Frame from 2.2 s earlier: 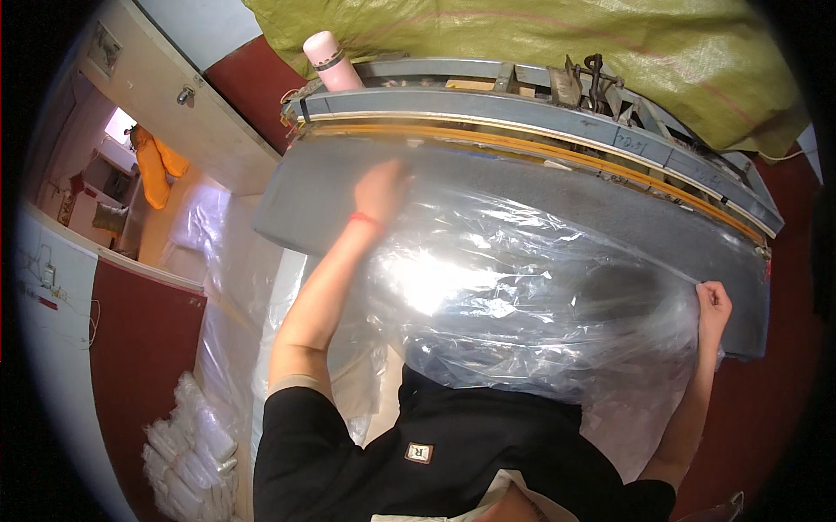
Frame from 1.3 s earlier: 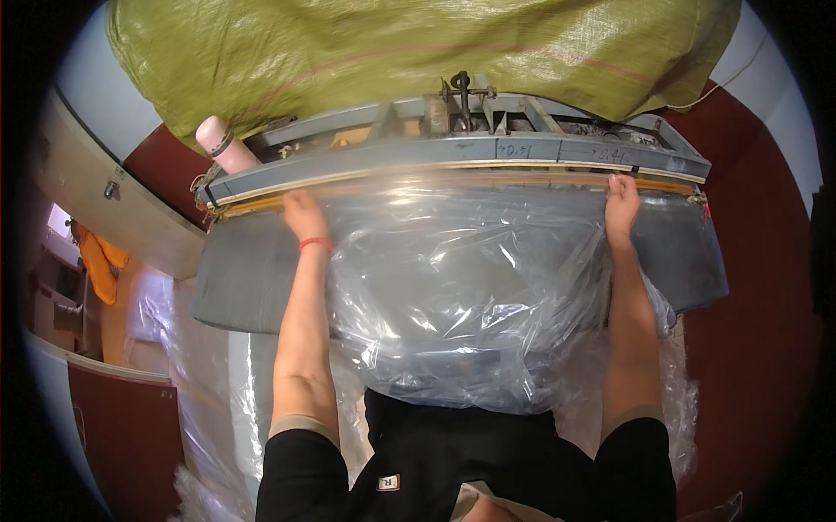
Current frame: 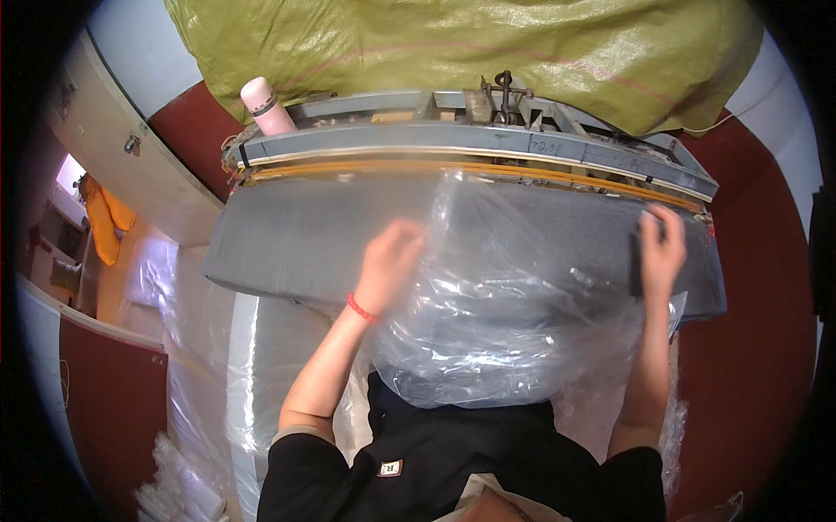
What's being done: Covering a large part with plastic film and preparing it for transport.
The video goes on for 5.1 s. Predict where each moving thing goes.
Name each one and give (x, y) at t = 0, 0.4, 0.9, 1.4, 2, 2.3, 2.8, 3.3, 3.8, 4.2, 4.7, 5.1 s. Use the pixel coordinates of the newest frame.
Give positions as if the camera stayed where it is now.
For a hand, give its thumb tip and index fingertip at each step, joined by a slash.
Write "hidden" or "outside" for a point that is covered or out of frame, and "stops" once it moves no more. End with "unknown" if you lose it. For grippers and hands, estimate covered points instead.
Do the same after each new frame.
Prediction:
large clear plastic film cover: (503, 307) (478, 336) (506, 330) (443, 265) (491, 274) (540, 300) (562, 308) (507, 294) (502, 290) (480, 299) (473, 288) (467, 290)
left hand: (422, 240)/(421, 240) (426, 260)/(421, 247) (277, 346)/(278, 343) (272, 224)/(257, 208) (241, 185)/(240, 187) (565, 339)/(578, 310) (567, 354)/(565, 346) (560, 379)/(569, 329) (470, 341)/(490, 309) (232, 276)/(235, 250) (338, 262)/(340, 225) (356, 246)/(351, 211)
right hand: (652, 221)/(657, 213) (455, 211)/(453, 212) (702, 182)/(695, 177) (715, 249)/(716, 253) (706, 256)/(707, 256) (707, 255)/(707, 263) (707, 251)/(706, 259) (707, 252)/(707, 259) (705, 250)/(706, 257) (706, 253)/(707, 258) (713, 261)/(714, 267) (717, 266)/(717, 271)

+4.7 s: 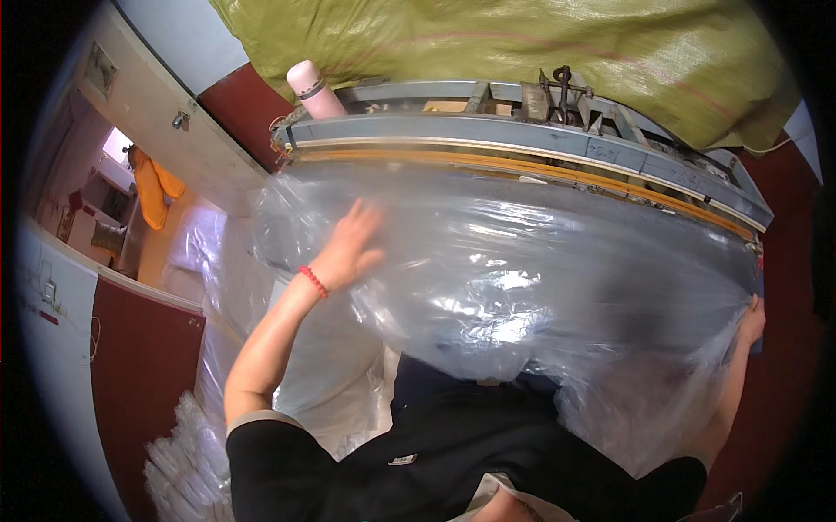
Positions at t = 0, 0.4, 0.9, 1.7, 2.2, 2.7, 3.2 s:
large clear plastic film cover: (516, 287) (508, 293) (518, 289) (547, 267) (542, 267) (480, 269) (533, 319)
left hand: (379, 252)/(383, 215) (400, 236)/(398, 200) (406, 187)/(402, 182) (340, 151)/(340, 159) (329, 154)/(335, 157) (303, 203)/(297, 199) (407, 284)/(401, 238)
right hand: (756, 295)/(755, 301) (759, 301)/(758, 306) (789, 329)/(786, 322) (738, 228)/(737, 233) (750, 233)/(750, 233) (580, 207)/(582, 211) (736, 293)/(737, 299)

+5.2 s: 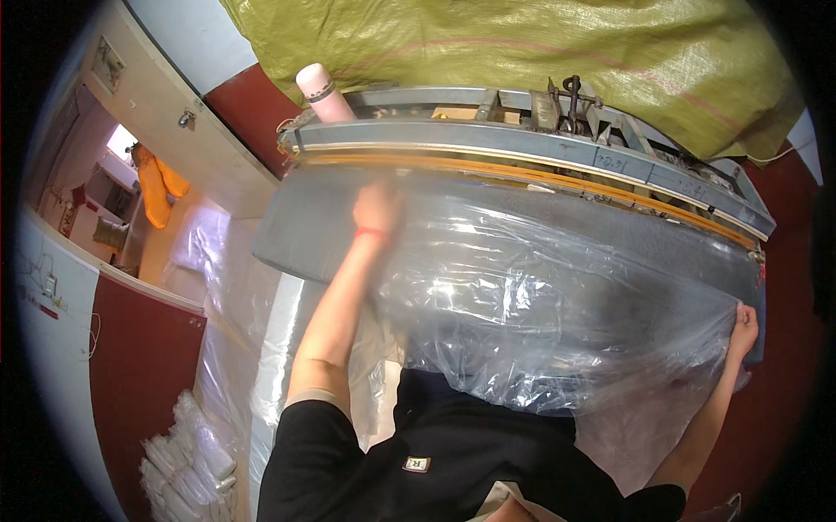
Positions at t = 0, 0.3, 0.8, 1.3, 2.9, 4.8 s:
large clear plastic film cover: (542, 307) (542, 290) (541, 279) (547, 279) (661, 498) hidden
left hand: (401, 194)/(391, 195) (385, 176)/(392, 183) (353, 157)/(354, 162) (337, 160)/(338, 162) (477, 332)/(485, 330) (299, 288)/(298, 282)
right hand: (743, 304)/(742, 310) (753, 291)/(750, 288) (723, 229)/(722, 233) (738, 240)/(738, 239) unknown

